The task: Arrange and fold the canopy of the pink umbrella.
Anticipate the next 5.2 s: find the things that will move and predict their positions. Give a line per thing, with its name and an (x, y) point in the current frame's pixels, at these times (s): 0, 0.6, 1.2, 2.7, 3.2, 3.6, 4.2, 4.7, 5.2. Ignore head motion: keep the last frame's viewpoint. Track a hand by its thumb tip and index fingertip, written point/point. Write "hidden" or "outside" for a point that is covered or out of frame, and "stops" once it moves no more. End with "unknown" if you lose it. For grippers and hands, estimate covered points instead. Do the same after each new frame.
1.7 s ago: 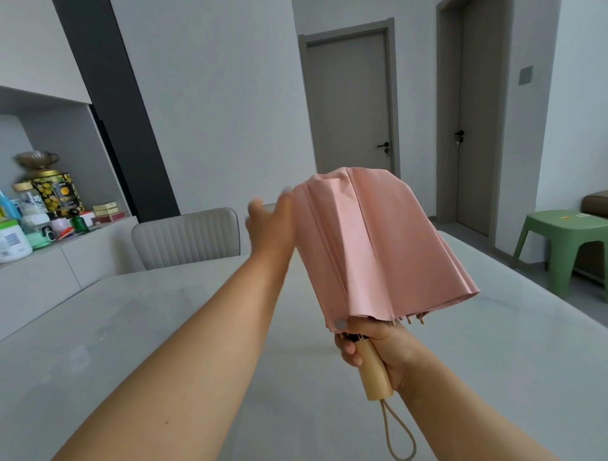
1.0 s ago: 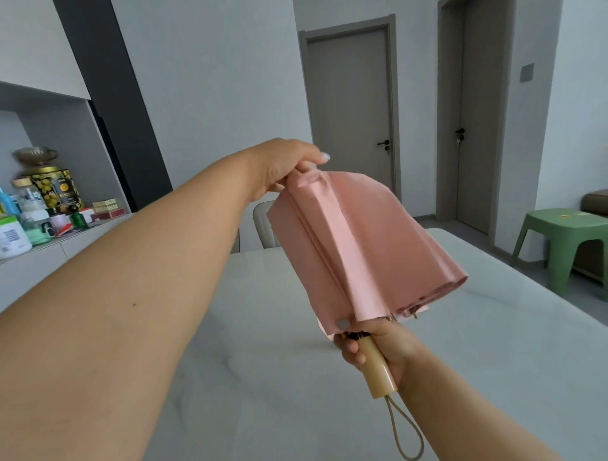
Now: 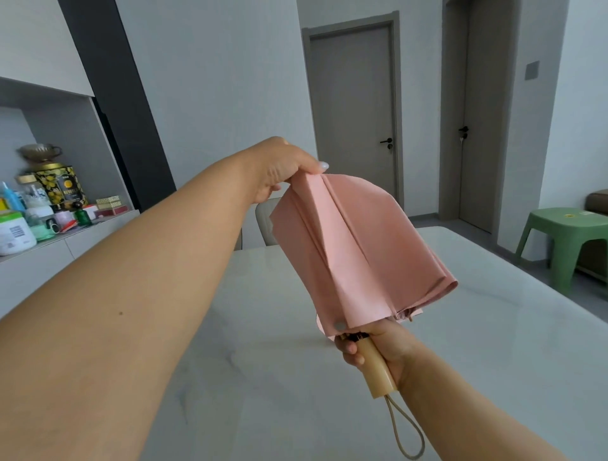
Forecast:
pink folding umbrella: (351, 259) (353, 258) (364, 256) (356, 251) (357, 256) (362, 250) (359, 250) (350, 251) (356, 251)
left hand: (328, 168)/(315, 168) (316, 177)/(306, 175) (305, 191)/(303, 205) (300, 175)/(297, 185) (287, 181)/(278, 166) (329, 197)/(333, 218) (324, 204)/(337, 216) (317, 156)/(311, 180) (304, 155)/(310, 161)
right hand: (338, 335)/(333, 322) (334, 331)/(333, 322) (332, 321)/(337, 315) (343, 309)/(339, 305) (334, 314)/(336, 315) (338, 316)/(333, 312) (342, 328)/(319, 308) (340, 329)/(330, 312) (345, 329)/(331, 316)

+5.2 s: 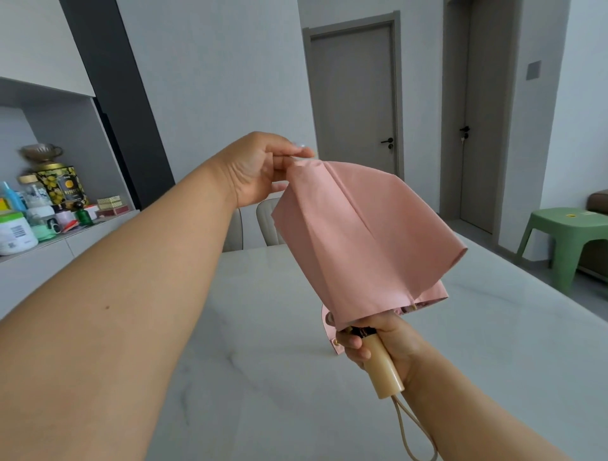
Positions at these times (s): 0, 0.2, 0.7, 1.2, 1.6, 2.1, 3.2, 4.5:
left hand: (305, 155)/(312, 161) (310, 176)/(303, 183) (286, 158)/(317, 152) (299, 174)/(300, 173) (300, 182)/(296, 193) (269, 186)/(280, 211) (325, 196)/(315, 215) (309, 163)/(303, 168)
right hand: (346, 330)/(332, 317) (344, 334)/(338, 324) (345, 334)/(327, 322) (340, 331)/(338, 317) (335, 329)/(336, 318) (372, 300)/(337, 307) (345, 319)/(317, 309) (333, 330)/(331, 321)

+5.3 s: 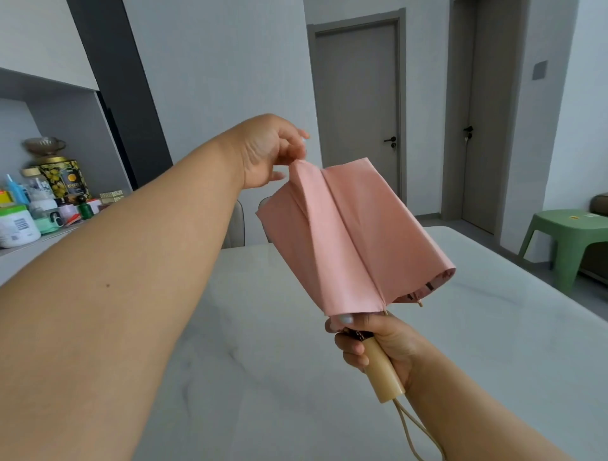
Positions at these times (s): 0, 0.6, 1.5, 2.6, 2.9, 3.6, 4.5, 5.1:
left hand: (302, 150)/(309, 146) (302, 165)/(298, 166) (310, 167)/(300, 183) (307, 207)/(289, 196) (301, 210)/(334, 223) (298, 211)/(307, 232) (323, 145)/(308, 167) (293, 174)/(296, 172)
right hand: (338, 333)/(329, 321) (334, 340)/(330, 325) (340, 328)/(334, 315) (337, 314)/(337, 314) (342, 313)/(345, 324) (345, 322)/(341, 309) (338, 328)/(340, 317) (339, 329)/(337, 317)

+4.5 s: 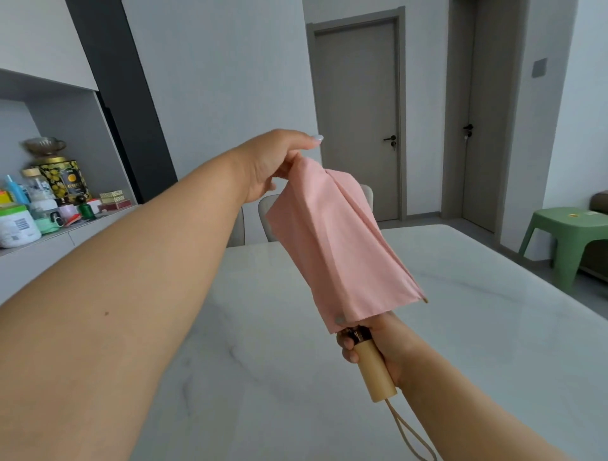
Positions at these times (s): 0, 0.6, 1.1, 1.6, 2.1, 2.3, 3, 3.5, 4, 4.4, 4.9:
pink folding umbrella: (340, 253) (343, 255) (346, 254) (342, 254) (340, 253) (344, 251) (342, 247) (340, 242) (346, 247) stops
left hand: (320, 144)/(305, 166) (291, 173)/(293, 171) (287, 216)/(294, 213) (280, 218)/(288, 231) (283, 226)/(289, 236) (292, 227)/(292, 235) (301, 202)/(334, 216) (300, 204)/(330, 211) (294, 208)/(308, 217) (284, 145)/(294, 167) (307, 137)/(289, 181)
right hand: (336, 325)/(338, 315) (337, 327)/(335, 314) (335, 320)/(341, 304) (335, 320)/(336, 305) (344, 302)/(330, 303) (333, 303)/(336, 306) (328, 318)/(331, 321) (329, 319)/(314, 301) (331, 325)/(330, 308) (335, 324)/(333, 303) (333, 326)/(329, 302)

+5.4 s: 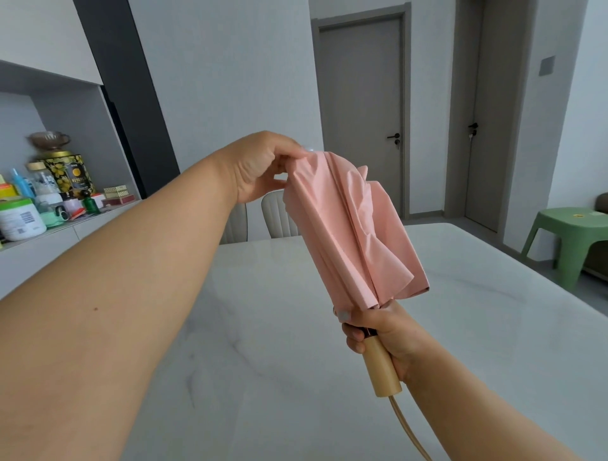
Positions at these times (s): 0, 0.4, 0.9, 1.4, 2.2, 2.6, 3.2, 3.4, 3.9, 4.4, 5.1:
pink folding umbrella: (353, 241) (350, 245) (344, 248) (347, 250) (345, 251) (343, 253) (352, 250) (348, 252) (341, 257) (351, 253) (345, 254)
left hand: (308, 166)/(301, 177) (305, 166)/(306, 173) (273, 181)/(285, 179) (288, 151)/(288, 172) (282, 189)/(279, 186) (293, 187)/(289, 188) (286, 155)/(274, 172) (297, 169)/(290, 188) (250, 183)/(263, 200) (317, 200)/(310, 215) (307, 212)/(339, 224)
right hand: (338, 325)/(334, 299) (354, 312)/(331, 296) (394, 276)/(346, 306) (368, 281)/(343, 309) (368, 282)/(351, 308) (361, 287)/(347, 312) (366, 280)/(352, 305) (363, 283)/(351, 313) (354, 291)/(335, 318) (350, 282)/(334, 313) (338, 295)/(317, 307)

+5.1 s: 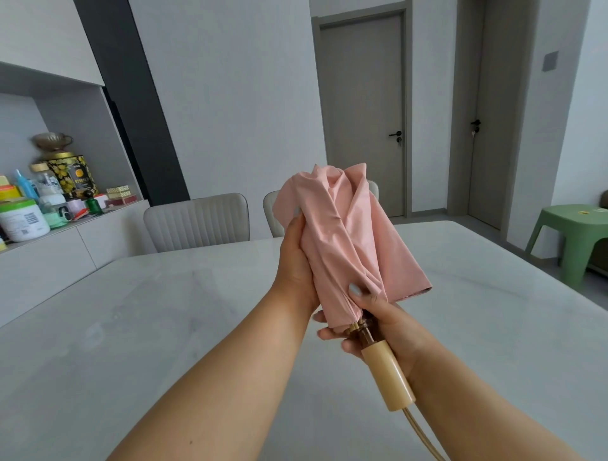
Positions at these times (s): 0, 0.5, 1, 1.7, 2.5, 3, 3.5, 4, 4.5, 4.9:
pink folding umbrella: (346, 253) (352, 255) (347, 253) (337, 259) (335, 261) (347, 254) (354, 251) (351, 252) stops
left hand: (307, 211)/(340, 223) (282, 171)/(275, 190) (271, 132)/(279, 188) (279, 195)/(274, 193) (283, 180)/(261, 191) (296, 221)/(290, 240) (285, 259)/(285, 269) (262, 215)/(274, 237) (288, 227)/(305, 237) (287, 221)/(302, 234)
right hand: (339, 294)/(319, 306) (332, 300)/(338, 312) (400, 267)/(337, 302) (366, 285)/(342, 320) (368, 287)/(342, 321) (362, 277)/(345, 309) (371, 270)/(348, 306) (366, 273)/(349, 306) (351, 283)/(327, 316) (347, 290)/(326, 320)

